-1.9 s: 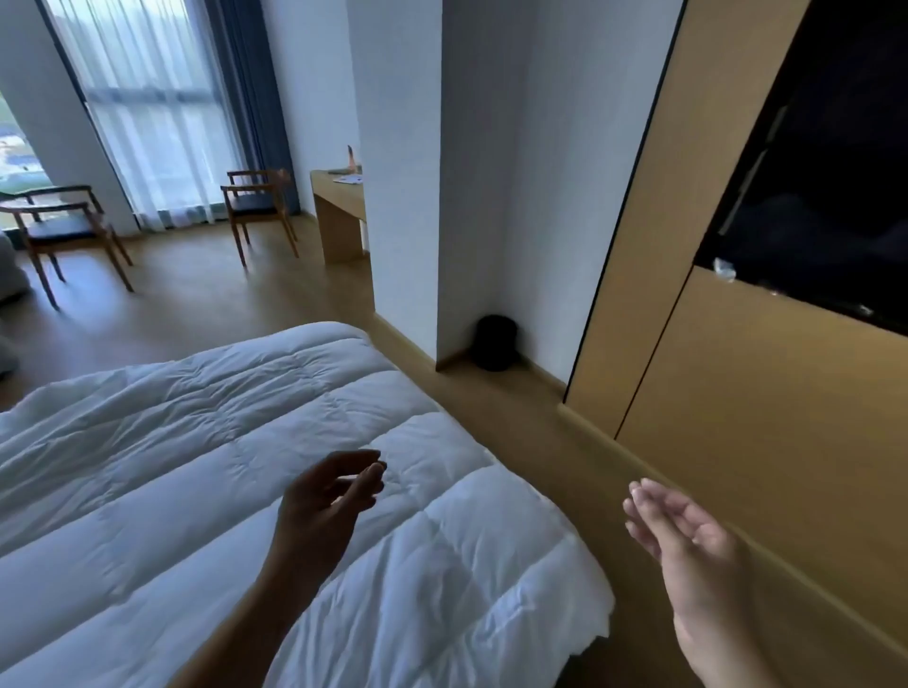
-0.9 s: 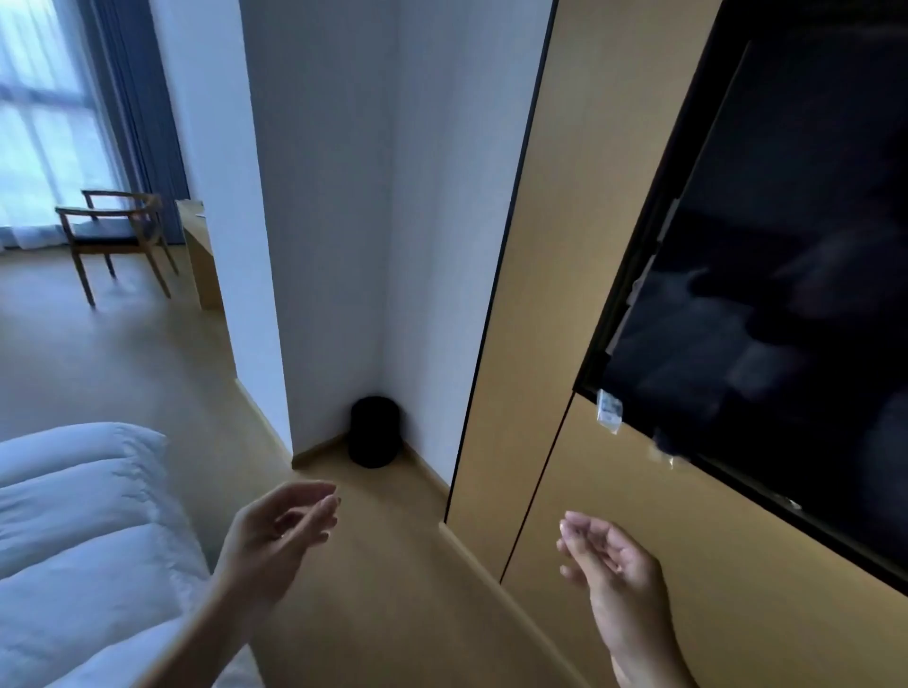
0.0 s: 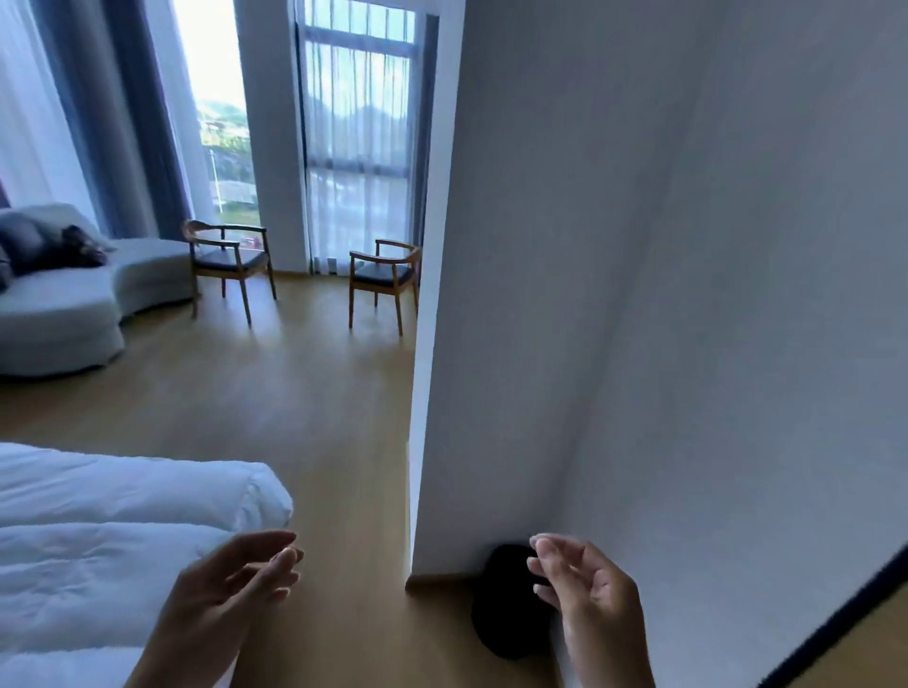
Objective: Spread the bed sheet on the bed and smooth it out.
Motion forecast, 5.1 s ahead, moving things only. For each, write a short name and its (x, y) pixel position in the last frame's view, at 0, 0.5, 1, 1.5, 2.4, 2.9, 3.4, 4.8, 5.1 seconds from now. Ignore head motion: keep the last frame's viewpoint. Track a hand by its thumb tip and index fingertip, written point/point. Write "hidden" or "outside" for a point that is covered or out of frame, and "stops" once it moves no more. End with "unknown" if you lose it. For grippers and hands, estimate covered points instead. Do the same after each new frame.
white quilted duvet: (92, 567) (92, 567) (92, 567) (92, 567) (92, 567) (92, 567) (92, 567) outside outside
left hand: (285, 563)/(292, 544) (249, 358)/(251, 352) (162, 307)/(166, 305) (116, 280)/(118, 282) outside outside outside outside outside
right hand: (539, 548)/(532, 549) (379, 350)/(375, 351) (262, 263)/(258, 264) (221, 250)/(219, 252) (4, 220)/(3, 223) outside outside outside outside

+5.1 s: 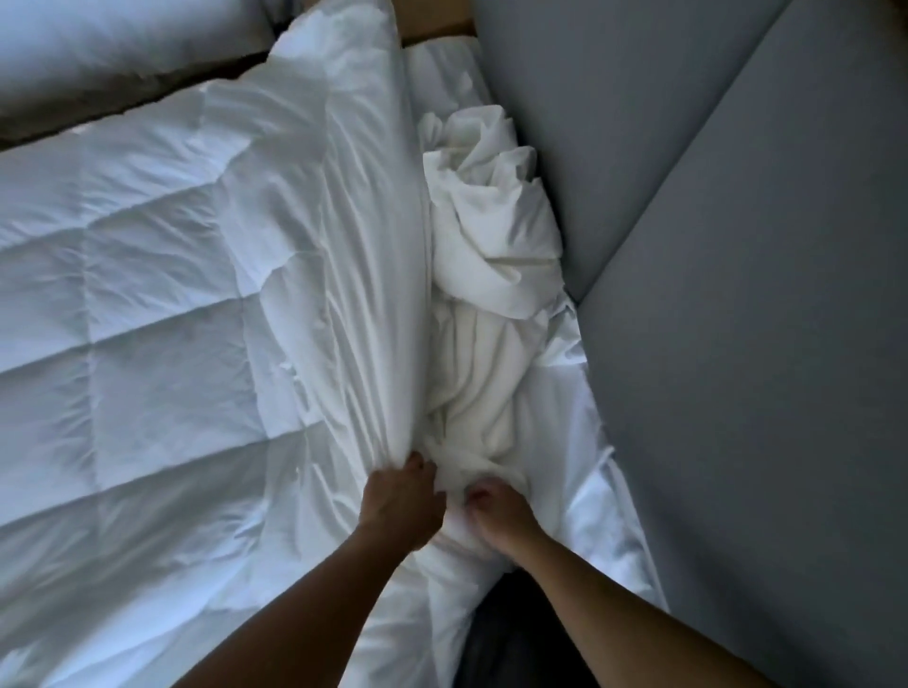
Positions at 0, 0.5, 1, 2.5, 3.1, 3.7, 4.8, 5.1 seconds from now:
white quilted duvet: (199, 355) (170, 383) (168, 399) (150, 410) (147, 402) (141, 377) (91, 449) (38, 444)
white bed sheet with gold logo: (490, 305) (463, 339) (457, 455) (425, 364) (471, 343) (465, 330) (446, 366) (466, 323)
left hand: (445, 487)/(428, 467) (409, 560)/(396, 512) (378, 572)/(356, 509) (263, 420)/(318, 421) (322, 394)/(316, 403) (183, 327)/(232, 359) (209, 557)/(85, 541) (318, 405)/(299, 378)
right hand: (467, 496)/(463, 488) (518, 509)/(522, 531) (650, 505)/(651, 544) (463, 414)/(482, 400) (510, 340)/(498, 319) (539, 362)/(539, 342) (329, 486)/(330, 427) (431, 456)/(450, 433)

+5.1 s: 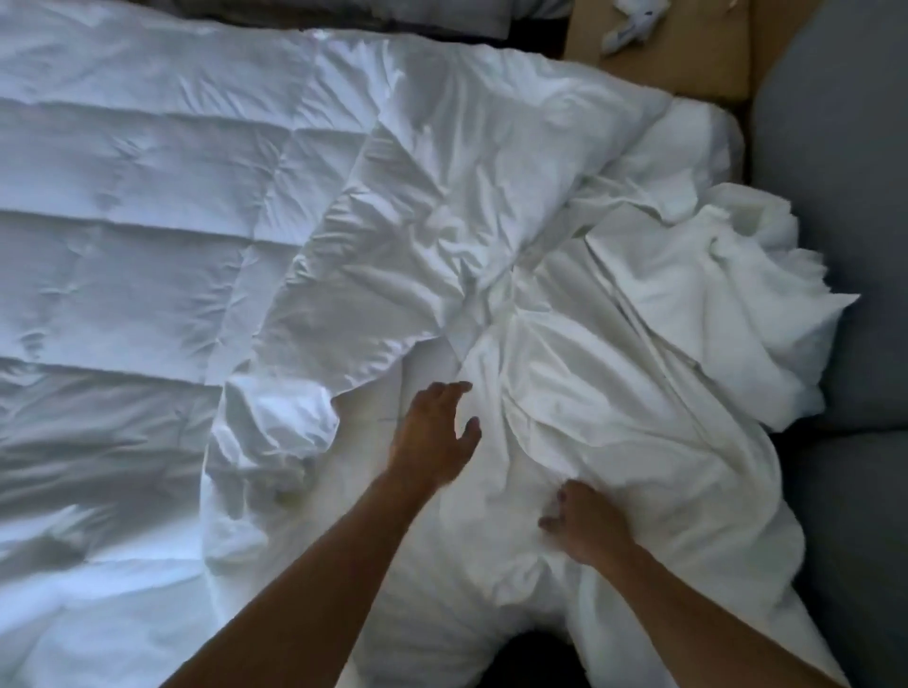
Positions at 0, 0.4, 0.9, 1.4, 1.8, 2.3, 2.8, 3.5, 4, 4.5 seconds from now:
white bed sheet with gold logo: (638, 397) (671, 380) (647, 451) outside outside outside outside hidden hidden hidden
left hand: (478, 415)/(464, 376) (551, 469)/(555, 459) (540, 642)/(522, 647) outside outside unknown
right hand: (541, 511)/(561, 495) (547, 371)/(593, 335) (735, 455)/(726, 462) (398, 616)/(514, 681) outside outside outside unknown

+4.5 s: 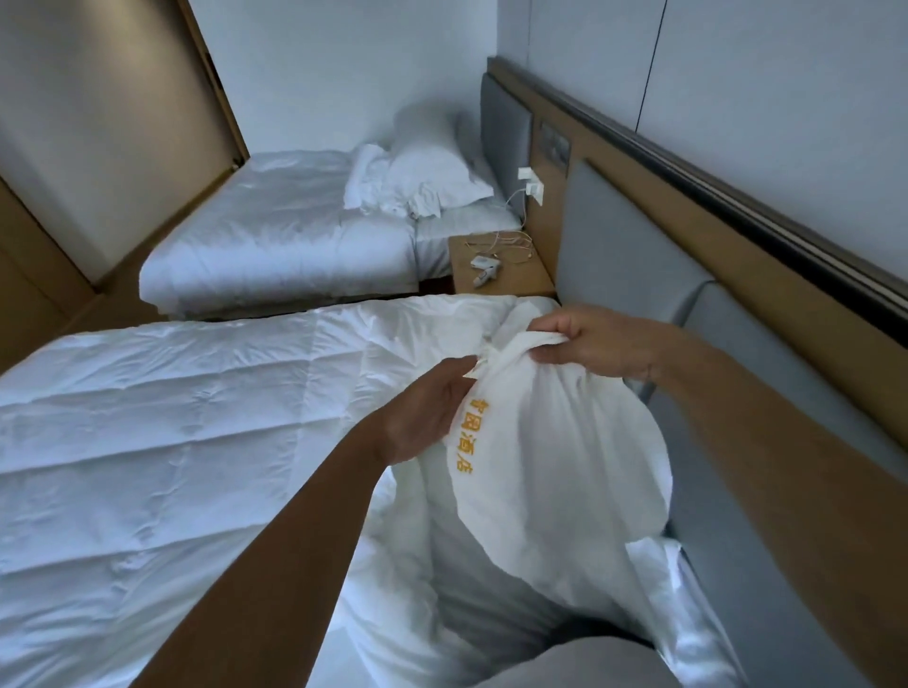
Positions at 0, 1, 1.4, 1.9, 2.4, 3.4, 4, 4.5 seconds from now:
white bed sheet with gold logo: (553, 447) (522, 438) (506, 440) (502, 428) (511, 419) (508, 398) (502, 395) (494, 392)
left hand: (477, 360)/(511, 405) (494, 428)/(507, 398) (472, 376)/(492, 377) (455, 366)/(473, 354) (486, 438)/(500, 408) (498, 356)/(499, 365) (487, 350)/(495, 351) (469, 368)/(486, 360)
right hand: (528, 355)/(533, 367) (487, 369)/(474, 379) (488, 416)/(485, 411) (498, 388)/(502, 403) (481, 330)/(475, 344) (499, 429)/(484, 414) (504, 422)/(492, 408) (533, 473)/(505, 441)

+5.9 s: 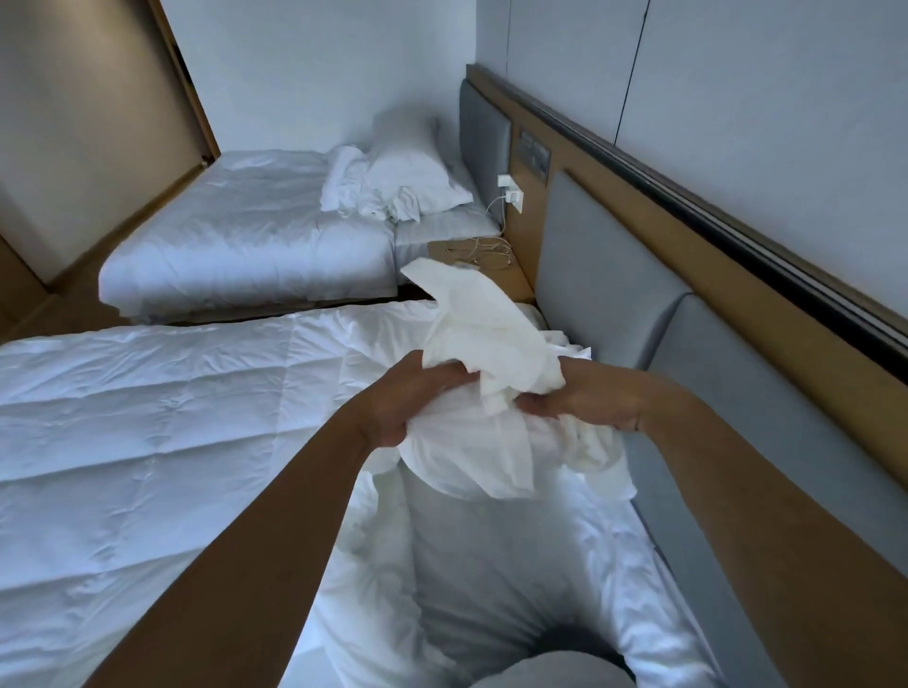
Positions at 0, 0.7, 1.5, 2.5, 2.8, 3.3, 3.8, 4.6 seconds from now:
white bed sheet with gold logo: (494, 397) (498, 380) (506, 393) (521, 386) (499, 394) (514, 391) (513, 380) (489, 408)
left hand: (488, 376)/(490, 361) (491, 386)/(506, 362) (504, 434)/(524, 403) (513, 418)/(540, 394) (494, 353)/(527, 341) (517, 422)/(539, 397) (525, 401)/(551, 370) (524, 339)/(511, 317)
right hand: (509, 405)/(500, 390) (540, 389)/(521, 363) (527, 360)/(507, 347) (544, 340)/(524, 326) (519, 457)/(503, 425) (552, 346)/(535, 335) (541, 368)/(526, 350) (490, 359)/(479, 334)

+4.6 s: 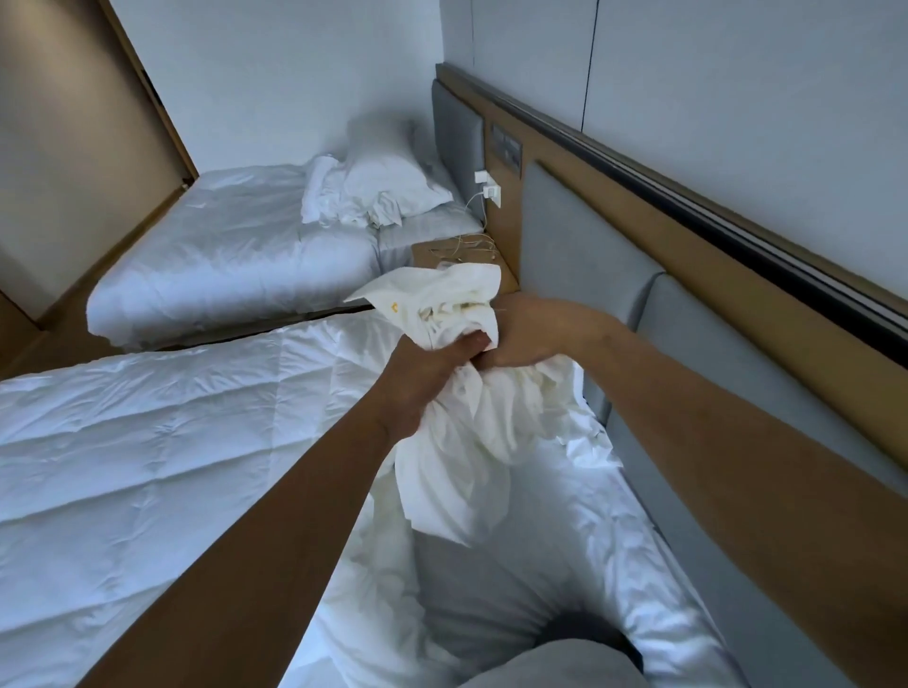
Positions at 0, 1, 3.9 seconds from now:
white bed sheet with gold logo: (461, 404) (424, 381) (490, 421)
left hand: (488, 334)/(474, 313) (373, 290)/(354, 285) (389, 354)/(373, 340)
right hand: (458, 356)/(448, 333) (510, 406)/(497, 402) (598, 324)/(595, 330)

